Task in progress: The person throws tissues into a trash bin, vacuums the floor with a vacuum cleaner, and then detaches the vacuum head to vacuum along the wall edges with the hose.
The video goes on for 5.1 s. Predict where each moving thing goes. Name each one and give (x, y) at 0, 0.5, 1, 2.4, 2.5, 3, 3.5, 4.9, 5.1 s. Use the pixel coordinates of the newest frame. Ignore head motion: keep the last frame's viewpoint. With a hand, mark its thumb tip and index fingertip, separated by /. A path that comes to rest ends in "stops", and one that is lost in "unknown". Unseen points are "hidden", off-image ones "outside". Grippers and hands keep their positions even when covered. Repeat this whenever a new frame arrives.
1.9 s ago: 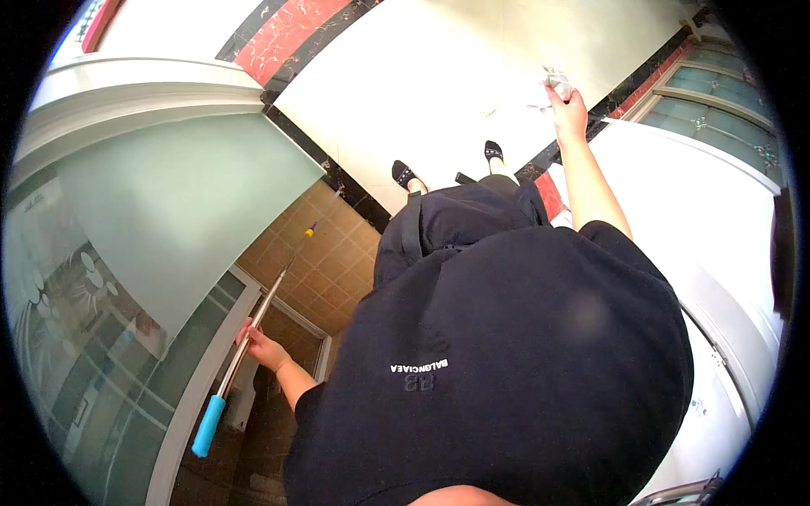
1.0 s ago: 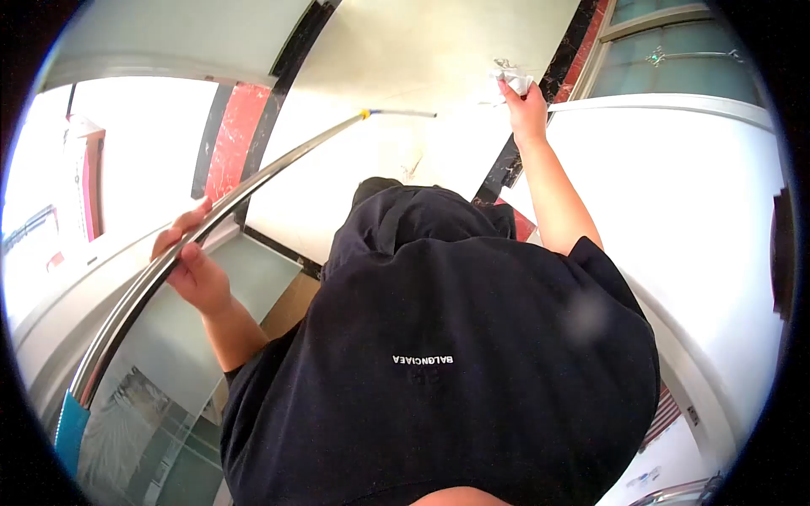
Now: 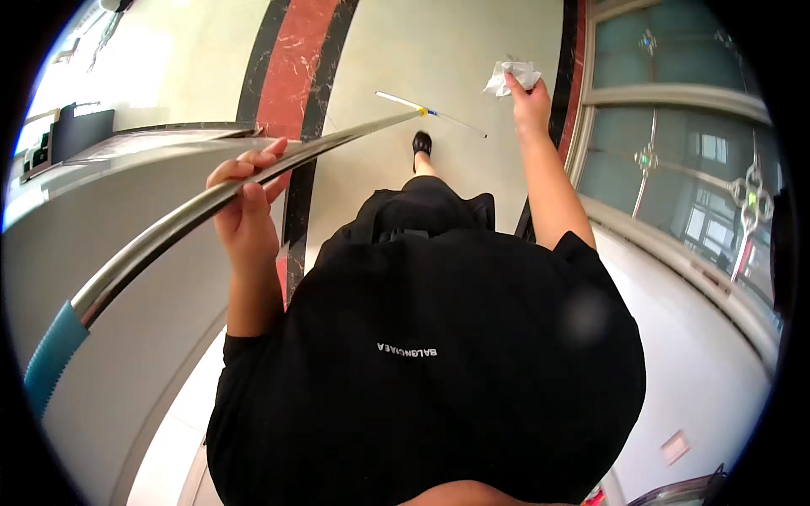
long squeegee with blue grip: (253, 175) outside hidden hidden hidden hidden hidden hidden hidden
crumpled white tissues: (513, 77) outside outside hidden hidden hidden hidden hidden hidden
left hand: (251, 183)/(249, 160) outside unknown
right hand: (507, 77)/(515, 75) outside outside unknown

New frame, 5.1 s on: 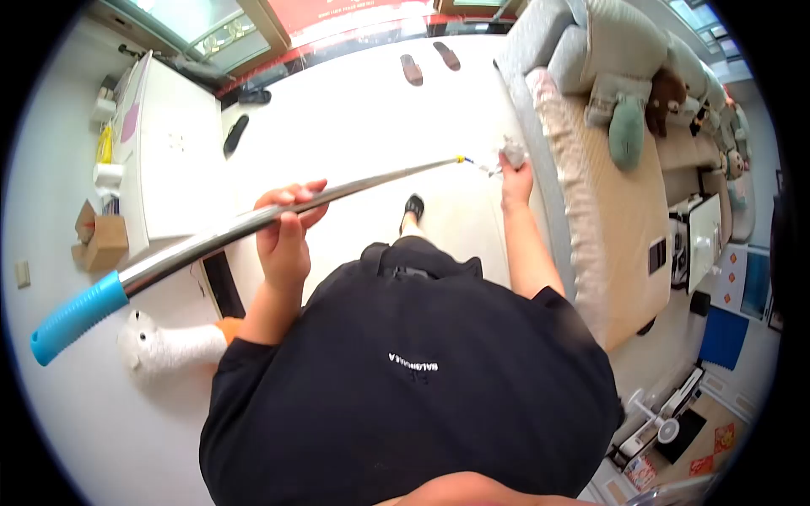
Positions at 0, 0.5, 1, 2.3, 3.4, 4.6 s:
long squeegee with blue grip: (272, 215) outside outside outside outside outside
crumpled white tissues: (511, 152) (473, 16) outside outside outside hidden
left hand: (289, 219)/(293, 195) (301, 0)/outside outside unknown
right hand: (501, 156)/(506, 155) (467, 16)/(472, 19) outside outside outside outside

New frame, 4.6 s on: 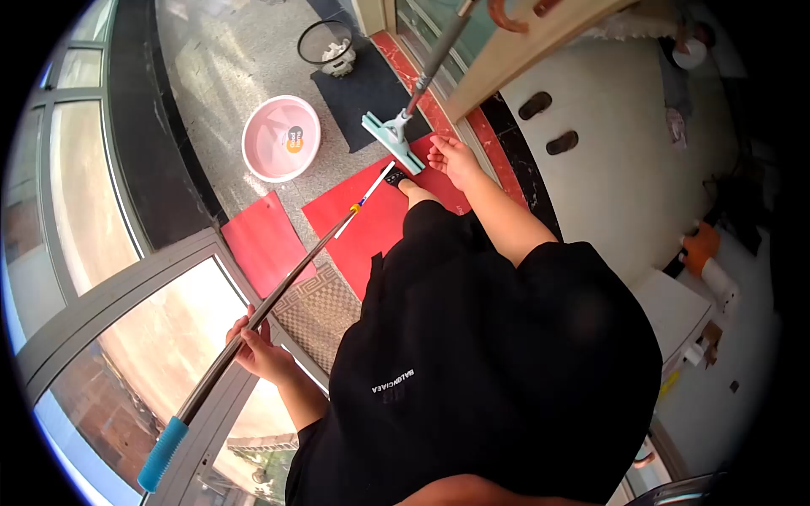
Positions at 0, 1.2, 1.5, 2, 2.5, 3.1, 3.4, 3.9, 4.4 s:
long squeegee with blue grip: (259, 316) (722, 251) (732, 233) (749, 231) (756, 198) (765, 169) hidden hidden hidden
left hand: (240, 332)/(240, 323) (727, 259)/(724, 237) (744, 222)/(742, 217) (762, 224)/(759, 218) (764, 193)/(761, 189) unknown
right hand: (437, 138)/(433, 141) (618, 306)/(611, 307) (636, 316)/(630, 317) (633, 313)/(626, 313) (707, 272)/(702, 274) (721, 228)/(718, 229) (750, 194)/(747, 193) (743, 168)/(739, 169) (750, 138)/(747, 137)

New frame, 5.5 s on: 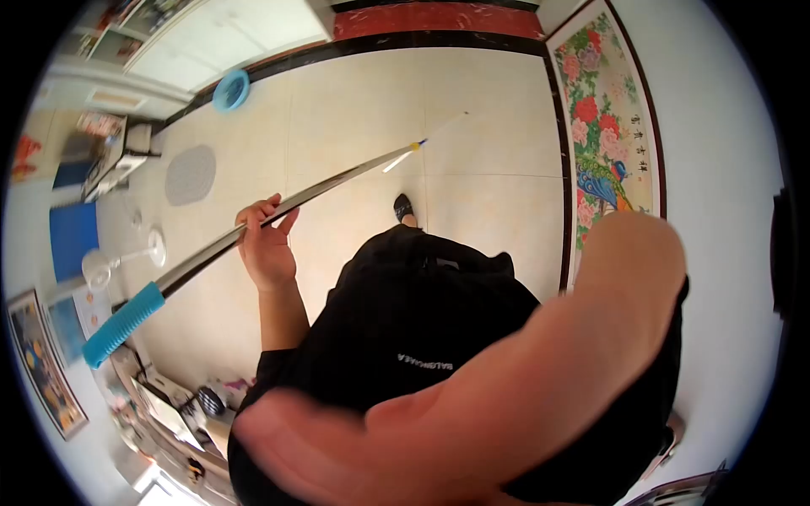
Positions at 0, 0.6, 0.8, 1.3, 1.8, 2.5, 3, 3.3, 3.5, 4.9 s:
long squeegee with blue grip: (259, 224) outside outside outside hidden hidden hidden hidden hidden outside
left hand: (251, 220)/(260, 215) outside outside outside unknown

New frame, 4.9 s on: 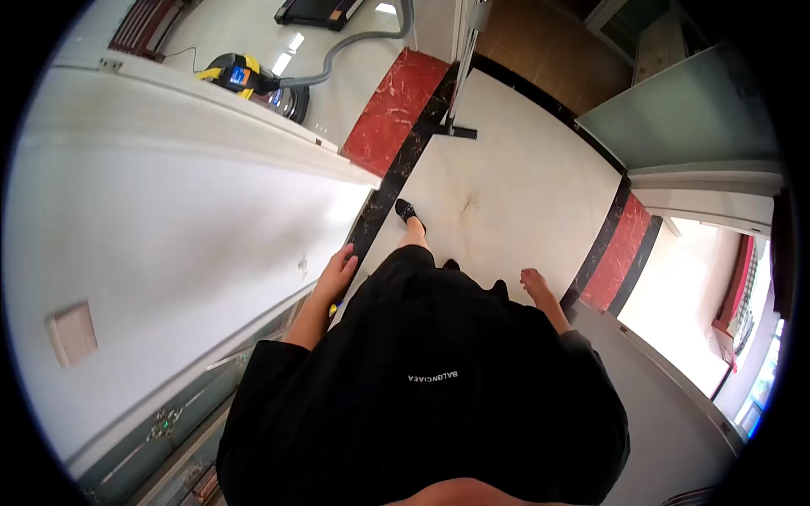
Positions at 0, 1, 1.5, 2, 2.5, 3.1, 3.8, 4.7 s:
vacuum wand with floor head and grey hose: (463, 70) (463, 70) (488, 2) (468, 8) (414, 8) (423, 33) (447, 52) (401, 46)
left hand: (355, 259)/(351, 245) (308, 86)/(293, 86) (247, 76)/(231, 81) (239, 83)/(223, 87) outside outside outside outside
right hand: (519, 275)/(518, 275) (504, 7)/outside outside outside outside outside (388, 8)/(390, 3) (361, 44)/(375, 49)

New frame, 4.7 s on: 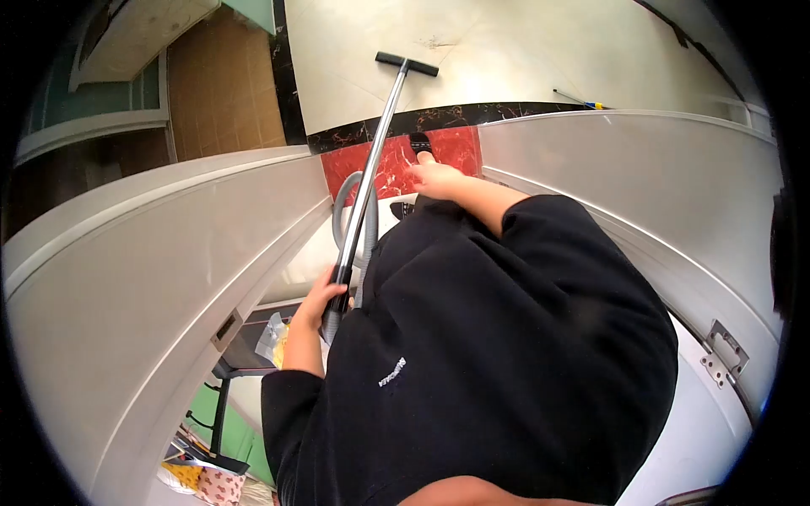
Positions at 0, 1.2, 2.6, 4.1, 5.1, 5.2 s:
vacuum wand with floor head and grey hose: (370, 171) (391, 107) (383, 91) (408, 103) (434, 45) (423, 56)
left hand: (345, 288)/(344, 265) (367, 196)/(354, 175) (364, 176)/(351, 158) (353, 189)/(344, 179) (400, 82)/(389, 78) (385, 114)/(372, 111)
right hand: (420, 187)/(410, 173) (505, 121)/(501, 120) (501, 121)/(498, 119) (486, 130)/(484, 126) (410, 94)/(395, 75) (390, 132)/(371, 116)

